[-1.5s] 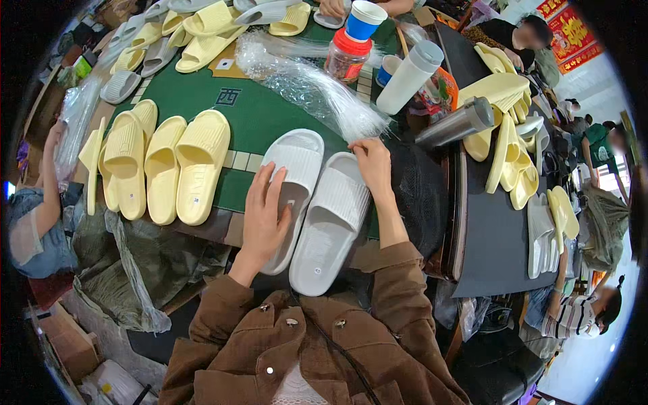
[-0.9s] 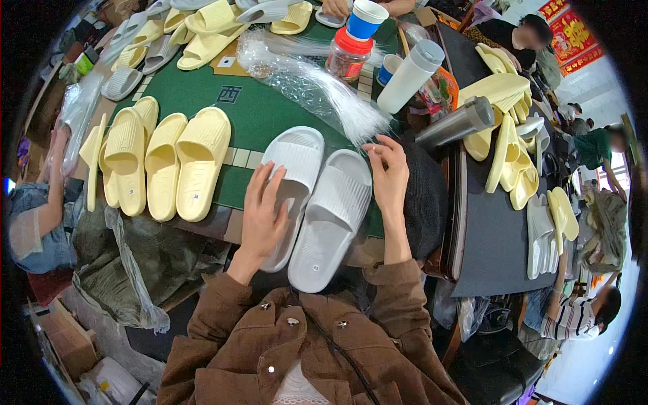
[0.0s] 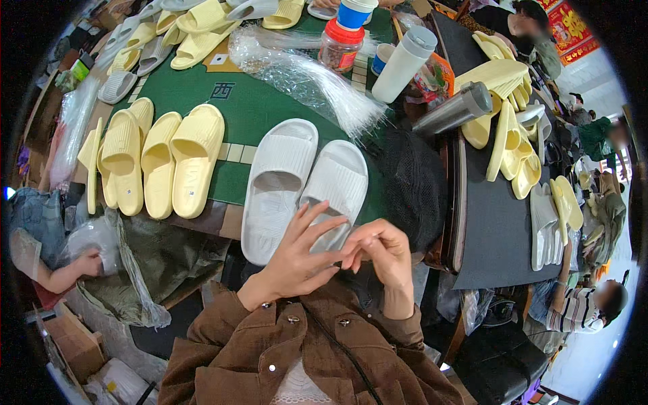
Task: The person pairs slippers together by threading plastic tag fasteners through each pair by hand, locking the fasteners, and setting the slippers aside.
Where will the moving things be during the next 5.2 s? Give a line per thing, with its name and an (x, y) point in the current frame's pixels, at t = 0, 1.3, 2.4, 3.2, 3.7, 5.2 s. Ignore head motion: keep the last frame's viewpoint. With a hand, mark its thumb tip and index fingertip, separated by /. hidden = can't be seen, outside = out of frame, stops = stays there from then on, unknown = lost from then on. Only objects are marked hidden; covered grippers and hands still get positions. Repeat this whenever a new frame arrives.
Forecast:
light gray slide slipper: (332, 197) (332, 197) (325, 205) (327, 208) stops
clear plastic tag fastener: (349, 253) (356, 237) (301, 224) (308, 218) (325, 209) (309, 141)
left hand: (333, 263)/(341, 254) (180, 215)/(211, 193) (291, 232)/(281, 197) (306, 220)/(292, 179) (309, 203)/(298, 187) (311, 203)/(302, 187)
right hand: (369, 234)/(355, 237) (401, 222)/(392, 216) (313, 230)/(322, 201) (315, 227)/(325, 200) (350, 207)/(338, 202) (312, 136)/(314, 127)

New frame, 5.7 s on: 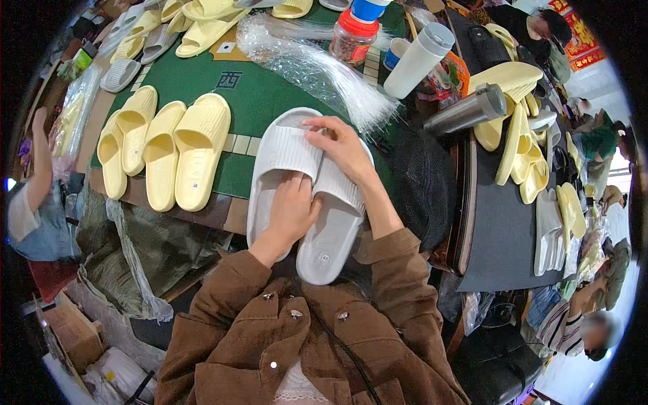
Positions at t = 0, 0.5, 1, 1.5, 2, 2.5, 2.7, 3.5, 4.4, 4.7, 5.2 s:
left hand: (317, 198)/(308, 185) (317, 196)/(307, 179) (317, 197)/(307, 179) (316, 198)/(306, 176) (300, 146)/(304, 134) (308, 129)/(310, 122) (307, 131)/(307, 126) (312, 135)/(312, 130) (303, 133)/(304, 105) (305, 134)/(311, 115) (304, 134)/(313, 124)
right hand: (308, 136)/(307, 128) (302, 135)/(300, 125) (304, 131)/(304, 123) (306, 123)/(302, 121) (321, 127)/(316, 125) (324, 129)/(316, 123) (328, 126)/(319, 117) (320, 130)/(312, 116) (375, 121)/(357, 111) (395, 137)/(375, 126) (509, 226)/(497, 213)

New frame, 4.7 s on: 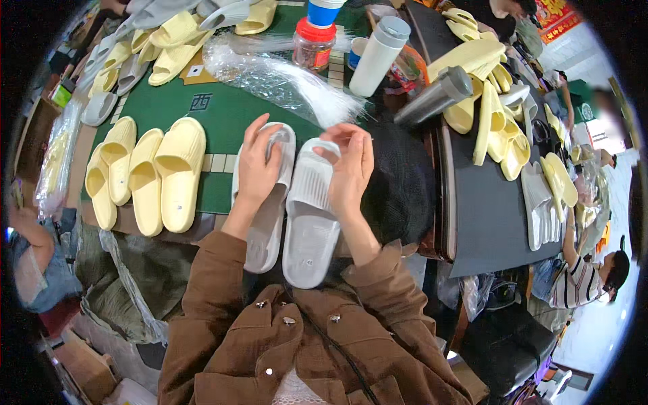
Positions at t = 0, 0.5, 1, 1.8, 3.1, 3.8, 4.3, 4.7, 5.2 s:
light gray slide slipper: (266, 198) (267, 196) (266, 196) (266, 195) (267, 194) (260, 192) (261, 192) (235, 190) (140, 161)
light gray slide slipper: (314, 213) (314, 213) (314, 213) (314, 213) (314, 213) (314, 213) (318, 210) (291, 200) (203, 165)
yellow slide slipper with size sticker: (466, 58) (466, 58) (466, 58) (546, 111) (472, 159) (471, 159) (473, 159) (462, 165) (327, 186)
yellow slide slipper: (486, 124) (486, 124) (486, 120) (565, 168) (501, 173) (503, 163) (503, 162) (492, 148) (355, 154)
left hand: (276, 145)/(279, 126) (275, 145)/(282, 134) (273, 145)/(280, 136) (274, 145)/(282, 136) (272, 145)/(280, 137) (283, 210)/(276, 174) (305, 234)/(298, 208) (283, 219)/(272, 196) (183, 208)/(173, 198)
right hand: (360, 134)/(340, 127) (492, 204)/(478, 193) (465, 149)/(486, 140) (540, 188)/(538, 190) (486, 165)/(492, 175) (485, 165)/(487, 182) (487, 165)/(488, 174) (473, 186)/(470, 181) (347, 206)/(344, 207)

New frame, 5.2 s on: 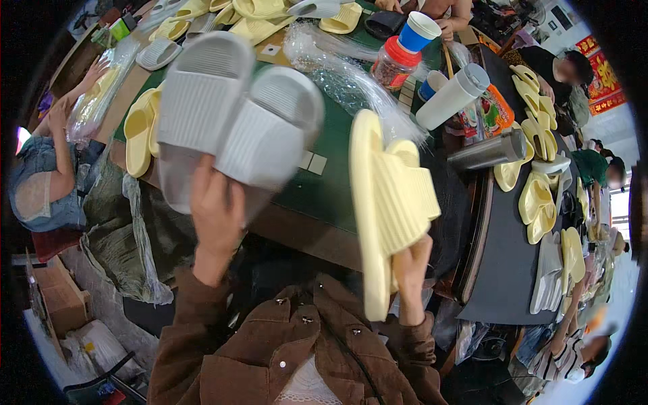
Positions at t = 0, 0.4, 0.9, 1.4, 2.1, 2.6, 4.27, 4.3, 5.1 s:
light gray slide slipper: (200, 122) (154, 139) (162, 145) stops
light gray slide slipper: (265, 147) (194, 142) (220, 147) stops
yellow slide slipper with size sticker: (390, 208) (302, 184) (302, 184) (287, 179) (294, 179) (342, 190) (399, 213) (396, 214) (383, 218)
yellow slide slipper: (410, 182) (369, 208) (367, 209) (338, 205) (338, 205) (330, 247) (335, 203) (333, 203) (314, 195)
left hand: (229, 183)/(221, 170) (185, 147)/(174, 135) (236, 176)/(230, 143) (289, 207)/(281, 167) (283, 186)/(284, 155) (313, 213)/(295, 168) (326, 228)/(327, 202) (325, 226)/(324, 198) (300, 211)/(298, 190)
right hand: (391, 228)/(387, 229) (350, 211)/(354, 212) (395, 228)/(400, 211) (346, 234)/(366, 207) (348, 232)/(364, 208) (348, 233)/(363, 208) (399, 252)/(411, 231) (395, 253)/(408, 232) (419, 256)/(420, 244)

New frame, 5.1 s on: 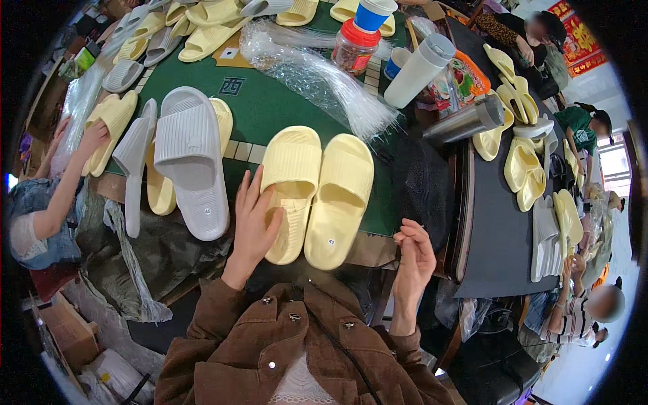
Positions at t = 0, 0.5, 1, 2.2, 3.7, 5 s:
yellow slide slipper with size sticker: (339, 200) (339, 200) (339, 200) (339, 200) (339, 200) (357, 208)
yellow slide slipper: (291, 192) (302, 201) stops
clear plastic tag fastener: (380, 235) (517, 378) (331, 236) (308, 232) (312, 239) (329, 222)
left hand: (278, 210)/(274, 189) (295, 222)/(293, 197) (299, 227)/(296, 200) (298, 238)/(307, 225) (283, 235)/(294, 229) (325, 232)/(303, 193)
right hand: (404, 240)/(403, 228) (498, 363)/(509, 359) (358, 240)/(351, 237) (372, 146)/(370, 144) (359, 218)/(360, 200) (341, 209)/(345, 205)

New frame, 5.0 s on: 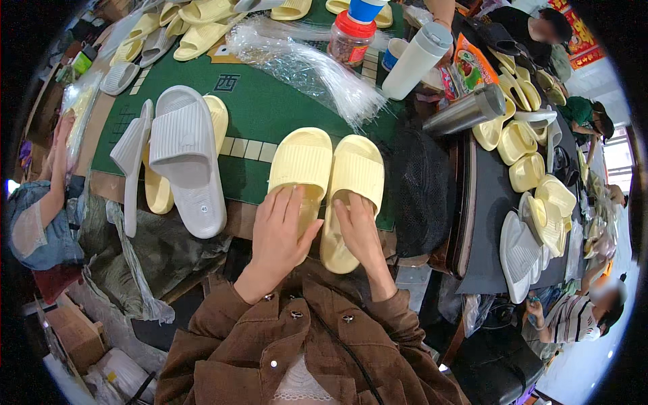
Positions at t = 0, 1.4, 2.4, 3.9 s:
clear plastic tag fastener: (326, 216) (329, 201) (343, 189) (313, 139)
left hand: (321, 226)/(298, 186) (336, 200)/(319, 192) (332, 195)/(318, 195) (316, 176)/(319, 150)
right hand: (338, 202)/(343, 198) (335, 204)/(335, 196) (365, 188)/(359, 182) (323, 140)/(313, 136)

